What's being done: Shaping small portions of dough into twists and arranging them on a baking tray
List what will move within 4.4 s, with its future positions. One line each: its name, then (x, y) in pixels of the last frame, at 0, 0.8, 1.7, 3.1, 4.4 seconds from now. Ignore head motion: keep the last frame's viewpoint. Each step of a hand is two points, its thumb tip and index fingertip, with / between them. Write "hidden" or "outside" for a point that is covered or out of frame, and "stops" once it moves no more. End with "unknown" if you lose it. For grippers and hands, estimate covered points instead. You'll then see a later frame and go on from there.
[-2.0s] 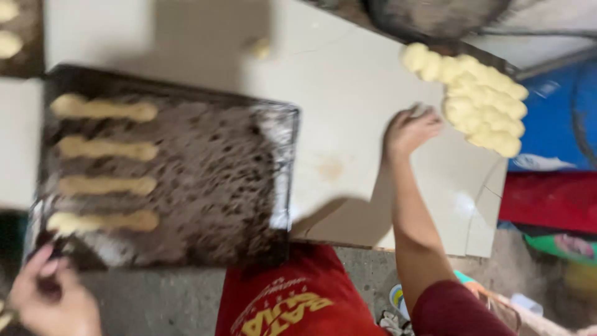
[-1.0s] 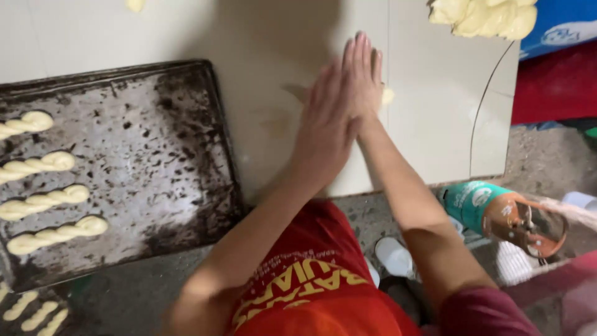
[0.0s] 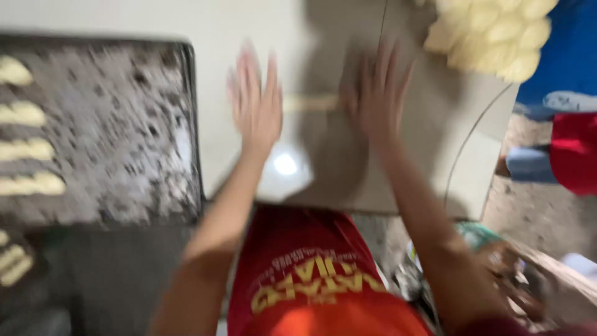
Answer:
dough portion shaped into a twist: (315, 103) (328, 130) (313, 167) (315, 118) (325, 159)
left hand: (279, 84)/(271, 57) (292, 96)/(278, 68) (306, 197)/(312, 171) (297, 112)/(286, 78) (295, 154)/(282, 123)
right hand: (347, 85)/(364, 55) (368, 111)/(405, 86) (319, 193)/(340, 164) (314, 129)/(342, 93) (367, 164)/(404, 140)

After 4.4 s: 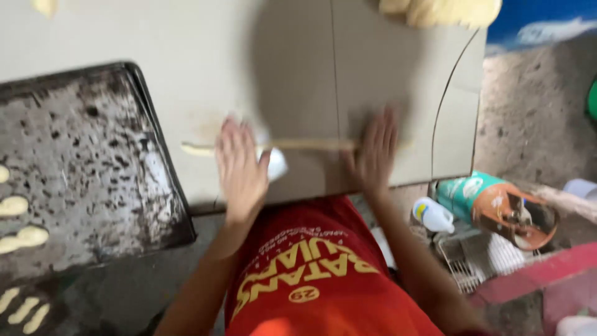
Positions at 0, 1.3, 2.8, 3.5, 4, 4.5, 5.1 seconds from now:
dough portion shaped into a twist: (300, 145) (300, 117) (276, 126) (264, 98) (259, 53) (272, 49) (279, 37)
left hand: (269, 146)/(246, 118) (282, 137)/(271, 103) (245, 152)/(238, 159) (192, 79)/(194, 78) outside (307, 20)/(298, 19) (279, 19)/(283, 5)
right hand: (344, 140)/(378, 106) (301, 138)/(311, 98) (333, 94)/(338, 90) (240, 51)/(237, 8) (233, 49)/outside (319, 37)/(323, 33) (304, 37)/(297, 30)

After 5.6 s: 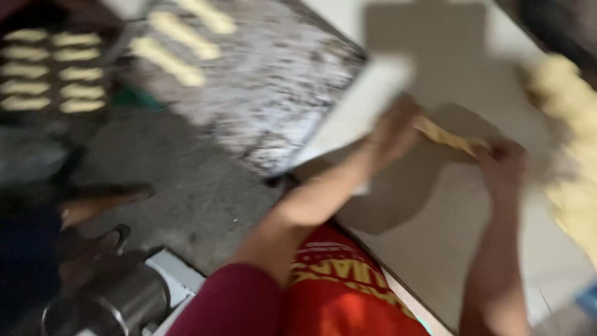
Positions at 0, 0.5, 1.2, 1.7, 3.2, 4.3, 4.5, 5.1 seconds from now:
dough portion shaped into a twist: (450, 139) (278, 90) (158, 92) stops
dough portion shaped into a twist: hidden hidden hidden hidden (404, 218) (415, 180) (424, 142) (405, 189)
left hand: (416, 122)/(422, 116) (231, 74)/(236, 59) (119, 55)/(128, 32) (85, 51)/(103, 22) (347, 139)/(359, 140) (419, 174)/(437, 145) (431, 125)/(440, 100) (434, 172)/(439, 146)
right hand: (475, 147)/(483, 146) (302, 113)/(302, 108) (162, 75)/(175, 74) (150, 74)/(164, 64) (410, 238)/(418, 225) (398, 201)/(435, 174) (440, 155)/(476, 134) (446, 167)/(478, 156)

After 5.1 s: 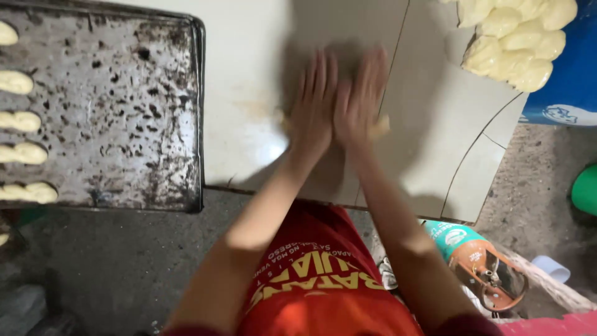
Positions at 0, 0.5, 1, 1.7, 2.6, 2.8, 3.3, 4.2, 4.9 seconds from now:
dough portion shaped into a twist: (334, 124) (327, 130) (334, 146) (347, 99) (328, 152) (339, 128) (362, 103) (337, 146) (352, 142)
left hand: (343, 93)/(330, 63) (301, 113)/(302, 79) (285, 129)/(287, 105) (326, 79)/(314, 39) (333, 191)/(342, 164) (332, 136)/(337, 107) (320, 67)/(305, 30) (310, 136)/(296, 101) (265, 124)/(255, 94)
right hand: (341, 84)/(363, 52) (378, 107)/(400, 78) (384, 143)/(412, 123) (374, 89)/(420, 66) (327, 207)/(345, 171) (329, 156)/(352, 122) (432, 87)/(481, 84) (372, 158)/(417, 143) (412, 159)/(453, 139)

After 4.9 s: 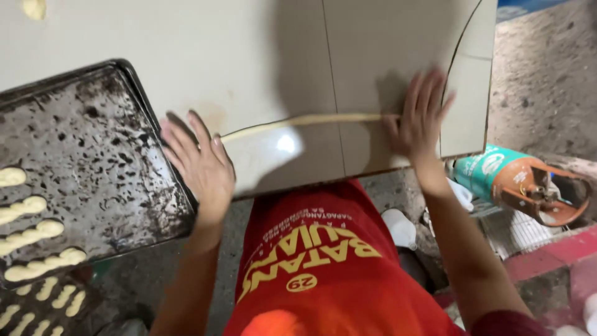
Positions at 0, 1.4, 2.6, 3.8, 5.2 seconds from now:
dough portion shaped into a twist: (308, 119) (320, 136) (276, 117) (257, 63) (253, 24)
left hand: (215, 135)/(194, 110) (241, 148)/(200, 124) (236, 135)/(229, 141) (214, 36)/(191, 26) (275, 7)/(271, 2)
right hand: (380, 111)/(415, 74) (398, 142)/(438, 108) (324, 85)/(330, 83) (241, 73)/(255, 16) (288, 18)/(282, 15)

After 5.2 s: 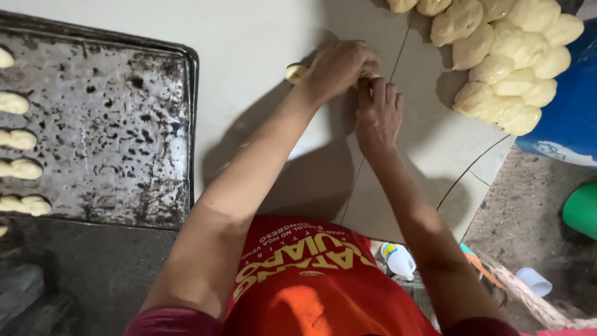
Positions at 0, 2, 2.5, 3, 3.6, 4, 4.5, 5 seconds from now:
dough portion shaped into a twist: (331, 75) (117, 68) stops
small lump of dough: (472, 47) (472, 47) (472, 47) (472, 47) (463, 41) (457, 37) (449, 32) (400, 47)
left hand: (359, 75)/(361, 73) (9, 159)/(2, 143) (91, 151)/(92, 133) (278, 147)/(287, 127) (293, 153)/(300, 136) (329, 163)/(342, 143) (354, 166)/(374, 152) (312, 174)/(324, 155)
right hand: (367, 91)/(363, 85) outside outside (489, 64)/(531, 75) (441, 39)/(501, 30) (430, 6)/outside (442, 39)/(450, 24) (451, 72)/(486, 29)

